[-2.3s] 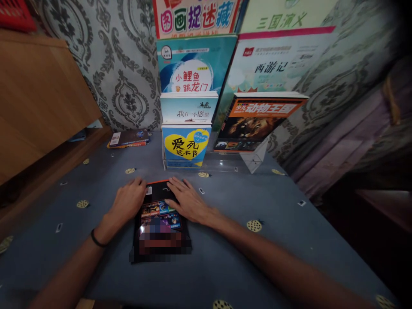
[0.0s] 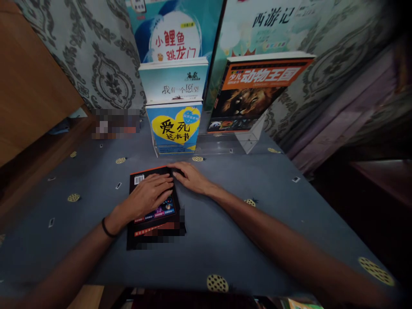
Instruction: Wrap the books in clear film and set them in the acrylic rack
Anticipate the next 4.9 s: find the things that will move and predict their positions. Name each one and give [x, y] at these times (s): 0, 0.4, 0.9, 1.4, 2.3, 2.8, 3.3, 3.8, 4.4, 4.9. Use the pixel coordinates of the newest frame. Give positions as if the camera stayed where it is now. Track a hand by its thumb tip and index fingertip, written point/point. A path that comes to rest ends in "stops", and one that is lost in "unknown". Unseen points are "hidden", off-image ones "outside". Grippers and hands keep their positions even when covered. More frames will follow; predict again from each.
black and orange book: [154, 204] [155, 202] [154, 200] [154, 190] [154, 191] [154, 191] [154, 191] [152, 194] stops
left hand: [171, 192]/[176, 186] [171, 207]/[176, 192] [177, 242]/[179, 192] [178, 222]/[177, 184] [181, 220]/[183, 203] [182, 220]/[181, 215] [183, 227]/[183, 220] [179, 238]/[180, 215] [172, 246]/[171, 222] [152, 250]/[153, 232]

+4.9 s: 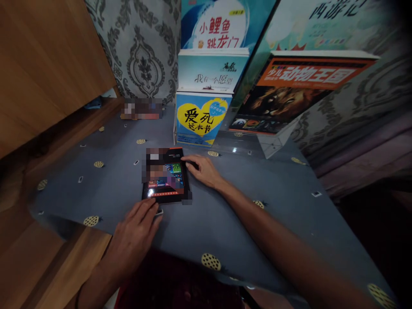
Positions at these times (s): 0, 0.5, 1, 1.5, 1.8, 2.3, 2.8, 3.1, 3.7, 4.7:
black and orange book: [165, 174] [167, 174] [168, 176] [184, 177] [184, 181] [185, 183] [182, 184] stops
left hand: [161, 218]/[163, 205] [155, 193]/[154, 181] [155, 172]/[154, 167] [154, 190]/[178, 181] [161, 200]/[174, 190] [162, 179]/[169, 178] [168, 157]/[171, 156] [169, 156]/[170, 156] [168, 155]/[170, 157] [165, 148]/[169, 151]
right hand: [187, 164]/[179, 160] [184, 167]/[177, 163] [182, 170]/[177, 165] [207, 138]/[186, 148] [199, 148]/[187, 150] [178, 184]/[170, 181] [158, 190]/[152, 185] [148, 193]/[145, 184] [148, 194]/[142, 184] [154, 180]/[153, 167]

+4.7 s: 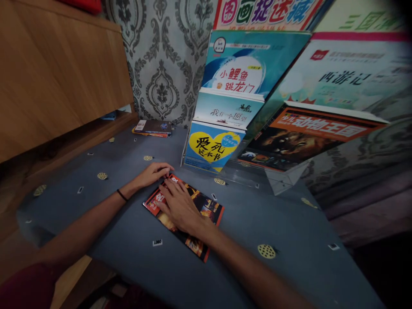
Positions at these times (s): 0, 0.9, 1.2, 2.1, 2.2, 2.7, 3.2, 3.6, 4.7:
left hand: [171, 170]/[174, 172] [170, 170]/[173, 174] [171, 172]/[173, 177] [187, 193]/[191, 186] [188, 194]/[191, 187] [196, 200]/[198, 190] [205, 208]/[207, 197] [215, 217]/[212, 203] [219, 237]/[227, 219]
right hand: [156, 203]/[156, 188] [172, 197]/[169, 182] [181, 205]/[176, 189] [210, 207]/[202, 196] [212, 205]/[203, 196] [220, 198]/[210, 192] [226, 196]/[216, 190] [229, 194]/[220, 189] [233, 194]/[221, 190]

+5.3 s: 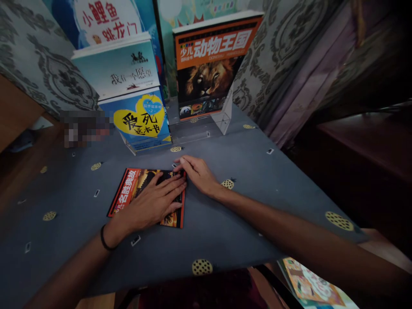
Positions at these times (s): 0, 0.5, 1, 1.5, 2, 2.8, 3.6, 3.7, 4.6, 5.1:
black and orange book: [151, 196] [149, 195] [148, 197] [147, 196] [147, 196] [147, 197] [149, 203] [149, 205] [156, 197] [169, 164]
left hand: [183, 206]/[190, 185] [179, 213]/[186, 192] [178, 224]/[186, 203] [176, 233]/[187, 212] [177, 249]/[186, 221] [177, 251]/[179, 227] [137, 230]/[136, 212] [136, 227]/[134, 211] unknown
right hand: [180, 159]/[171, 164] [185, 177]/[182, 187] [183, 185]/[179, 190] [182, 192]/[178, 193] [181, 192]/[177, 194] [189, 244]/[171, 219] [182, 212]/[177, 207] [180, 211]/[175, 204] [168, 195]/[165, 167] [199, 136]/[192, 148]

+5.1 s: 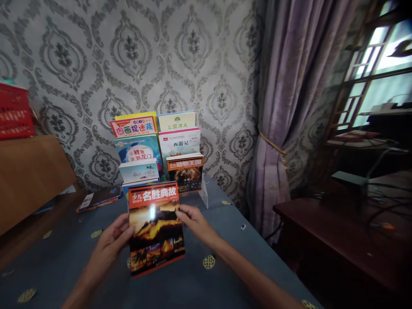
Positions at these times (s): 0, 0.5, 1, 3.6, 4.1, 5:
black and orange book: [156, 229] [188, 164] [189, 168] [188, 172] stops
left hand: [138, 224]/[140, 213] [166, 170]/[167, 168] [169, 171]/[171, 171] [171, 172]/[174, 170] [172, 168]/[174, 167] [172, 175]/[174, 171]
right hand: [174, 211]/[173, 219] [204, 162]/[198, 161] [203, 165]/[197, 161] [204, 168]/[199, 168] [203, 167]/[198, 165] [204, 172]/[202, 167]

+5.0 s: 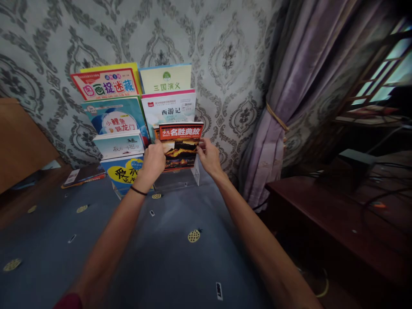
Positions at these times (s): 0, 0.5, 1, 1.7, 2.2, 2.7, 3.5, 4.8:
left hand: [159, 150]/[162, 145] [160, 155]/[161, 148] [158, 144]/[163, 124] [164, 157]/[153, 139] [166, 161]/[160, 146] [166, 160]/[160, 145] [167, 160]/[158, 144] [166, 158]/[156, 142]
right hand: [197, 147]/[194, 141] [198, 148]/[192, 139] [197, 148]/[190, 138] [196, 151]/[190, 147] [196, 151]/[190, 151] [193, 151]/[190, 146] [192, 151]/[189, 146] [188, 151]/[189, 143]

